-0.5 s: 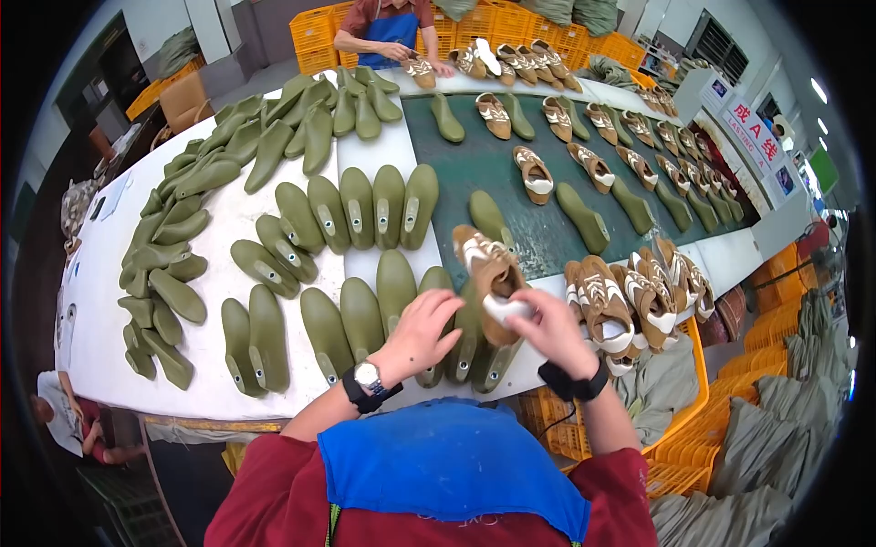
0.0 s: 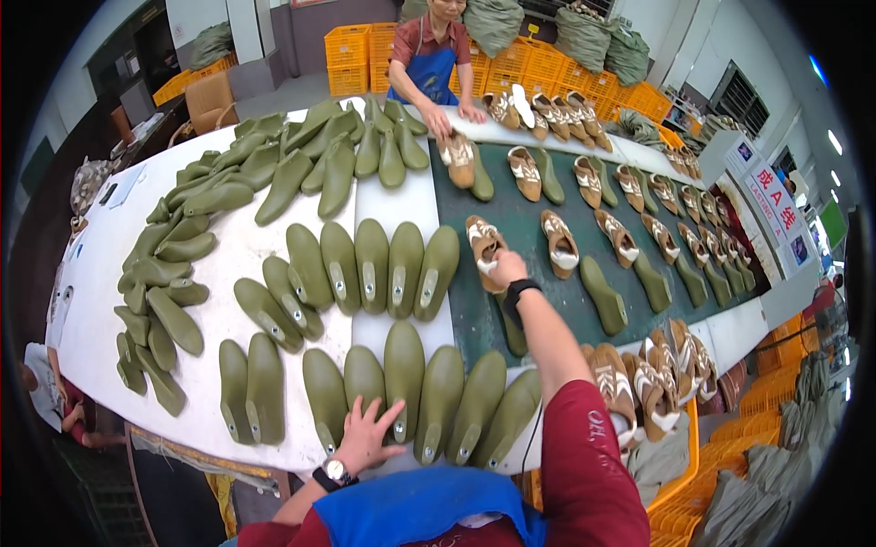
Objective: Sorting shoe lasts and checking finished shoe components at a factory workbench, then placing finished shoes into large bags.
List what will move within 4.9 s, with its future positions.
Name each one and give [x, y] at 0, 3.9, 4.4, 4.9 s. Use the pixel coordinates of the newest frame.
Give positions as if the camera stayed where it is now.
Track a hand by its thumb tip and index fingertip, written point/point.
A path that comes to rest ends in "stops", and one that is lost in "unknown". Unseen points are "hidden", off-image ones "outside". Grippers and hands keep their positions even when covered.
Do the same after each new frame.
left hand: [401, 451]/[399, 405] [218, 411]/[153, 359] unknown

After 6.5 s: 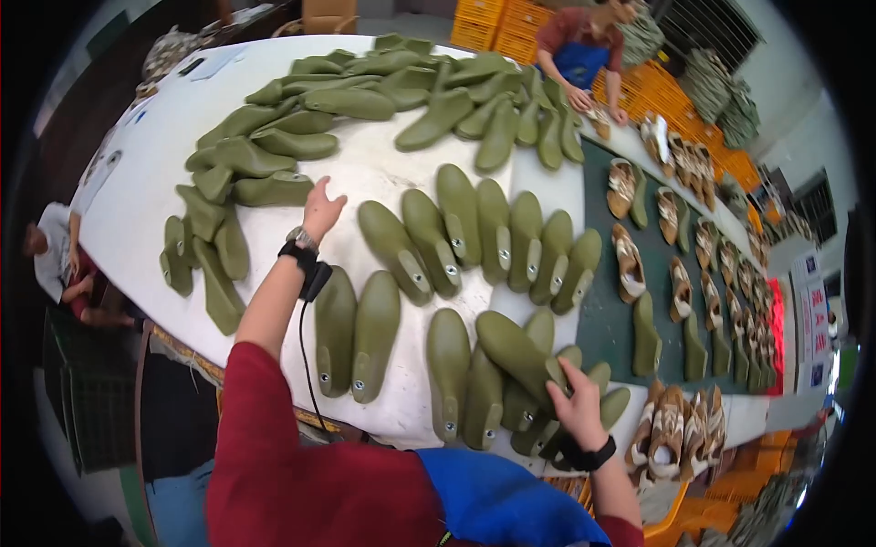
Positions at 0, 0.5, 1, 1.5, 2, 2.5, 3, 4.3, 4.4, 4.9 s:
green shoe last: [517, 356] [529, 309] stops
green shoe last: [271, 190] [272, 197] [320, 230] [477, 319] [455, 308] stops
green shoe last: [244, 157] [244, 157] [244, 157] [244, 157] [242, 157] [281, 169] [416, 209] [501, 347] stops
green shoe last: [218, 287] [218, 287] [218, 287] [218, 287] [218, 287] [218, 287] [218, 287] [235, 300] [250, 312] [610, 387]
left hand: [347, 195]/[332, 171] [311, 183]/[288, 175] [306, 238]/[297, 219] [446, 307]/[463, 282] [286, 171]/[284, 160] [313, 179]/[309, 178] [332, 159]/[351, 160] [235, 312]/[247, 309] [233, 328]/[255, 320] [543, 427]/[550, 413]
right hand: [554, 385]/[563, 356] [552, 387]/[555, 359] [564, 391]/[567, 372] [499, 395]/[497, 357] [531, 385]/[531, 366] [518, 402]/[521, 379] [528, 389]/[528, 363] [538, 405]/[543, 385] [528, 413]/[532, 393] [610, 421]/[591, 399]

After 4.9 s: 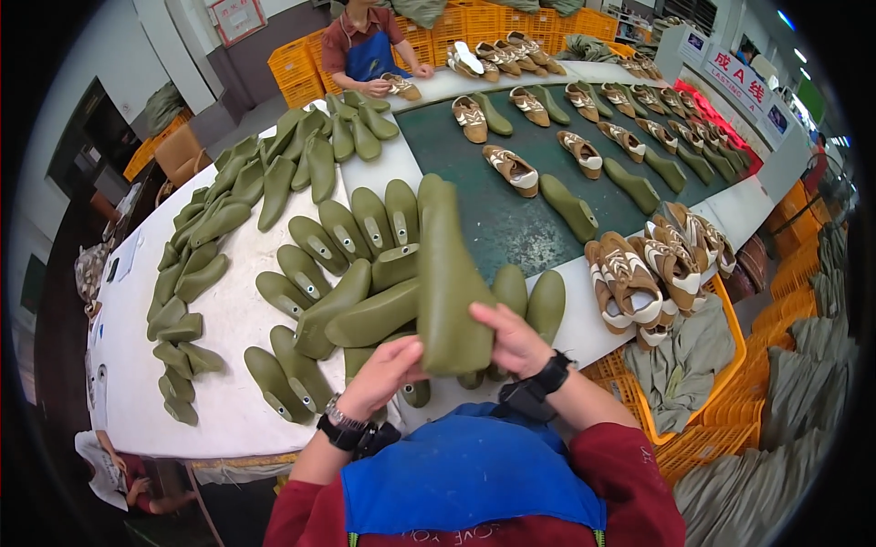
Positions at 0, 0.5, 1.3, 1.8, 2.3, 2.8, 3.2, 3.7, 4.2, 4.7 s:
brown and white sneaker: [630, 278] [630, 278] [630, 278] [624, 278] [547, 264] [463, 279] [480, 301] [485, 299] [490, 289] [506, 291]
green shoe last: [449, 280] [507, 204] [479, 224] [501, 226] stops
left hand: [403, 348]/[426, 336] [369, 400]/[365, 380] [357, 419]/[346, 403] [423, 374]/[423, 346] [472, 344]/[467, 302] [475, 329]/[439, 274] [477, 337]/[447, 280] [477, 302]/[473, 279] [475, 295]/[467, 272] [407, 261]/[421, 259]
right hand: [471, 308]/[451, 302] [510, 214]/[517, 209] [480, 245]/[477, 225] [626, 312]/[626, 309] [582, 336]/[586, 321] [509, 371]/[509, 351] [512, 329]/[511, 286] [514, 306]/[515, 284] [514, 363]/[517, 334] [588, 290]/[562, 293]

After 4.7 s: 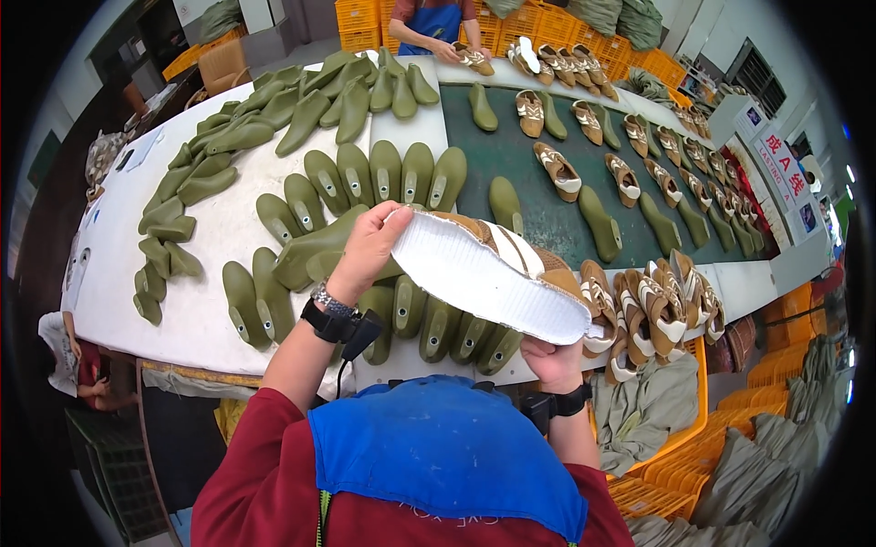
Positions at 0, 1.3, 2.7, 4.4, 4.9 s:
brown and white sneaker: [493, 273] [480, 171] [464, 157] stops
green shoe last: [183, 260] [183, 260] [174, 260] [406, 291] [410, 295]
green shoe last: [156, 256] [156, 256] [156, 256] [166, 248] [178, 258]
left hand: [405, 211]/[420, 215] [337, 345]/[331, 332] [204, 266]/[193, 278] [192, 257]/[169, 258] [208, 277]/[182, 276]
right hand: [573, 298]/[546, 291] [492, 197]/[488, 187] [509, 275]/[506, 262] [468, 272]/[469, 232] [474, 264]/[476, 251]

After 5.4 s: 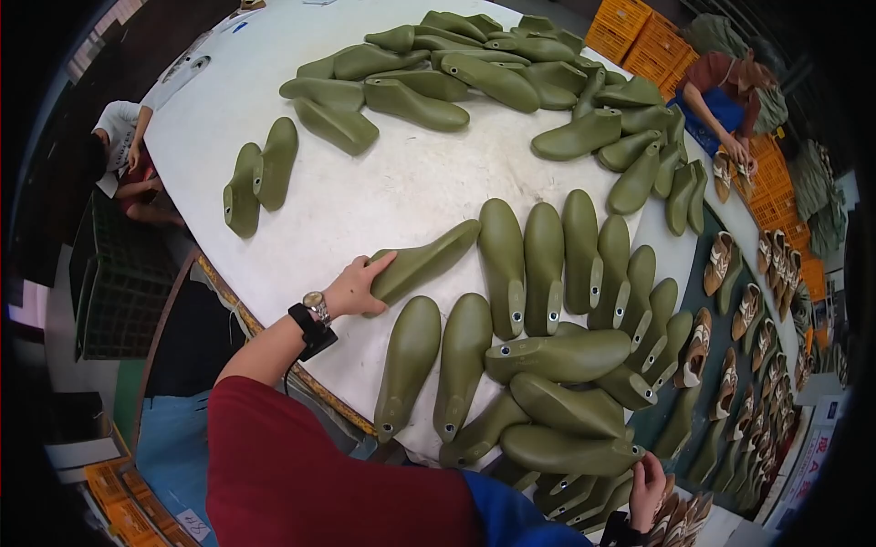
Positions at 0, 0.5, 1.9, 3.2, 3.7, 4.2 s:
green shoe last: [422, 263] [418, 253] [444, 254] stops
green shoe last: [337, 126] [337, 126] [539, 102] [571, 180] stops
green shoe last: [244, 189] [244, 189] [244, 189] [355, 193] [354, 272] [354, 272]
green shoe last: [323, 94] [323, 94] [323, 94] [323, 94] [323, 94] [349, 171]
left hand: [382, 308]/[393, 257] [383, 269]/[371, 244] [452, 116]/[462, 97] [346, 235]/[330, 208] [335, 240]/[319, 211] [358, 160]/[322, 159]

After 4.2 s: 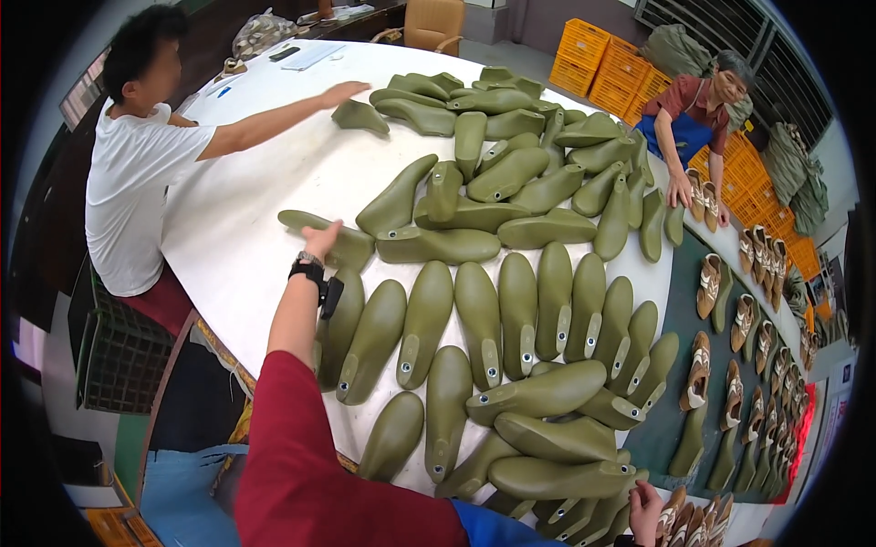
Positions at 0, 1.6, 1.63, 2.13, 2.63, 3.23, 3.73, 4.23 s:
green shoe last: [331, 239] [449, 364] stops
green shoe last: hidden [385, 194] [380, 197] [446, 355] [561, 393] stops
green shoe last: [479, 215] [479, 215] [479, 215] [479, 215] [474, 214] [449, 210] [481, 168] [634, 518]
left hand: [339, 228]/[307, 228] [378, 229]/[357, 196] [375, 221]/[352, 196] [388, 399]/[409, 375] [437, 227]/[437, 201] [482, 226]/[490, 202] [464, 160]/[448, 136] [629, 524]/[643, 482]
right hand: [635, 492]/[638, 483] [624, 498]/[627, 490] [624, 499]/[627, 490] [619, 499]/[623, 488] [621, 504]/[625, 494] [609, 506]/[615, 497] [624, 513]/[631, 502] [630, 542]/[611, 521]

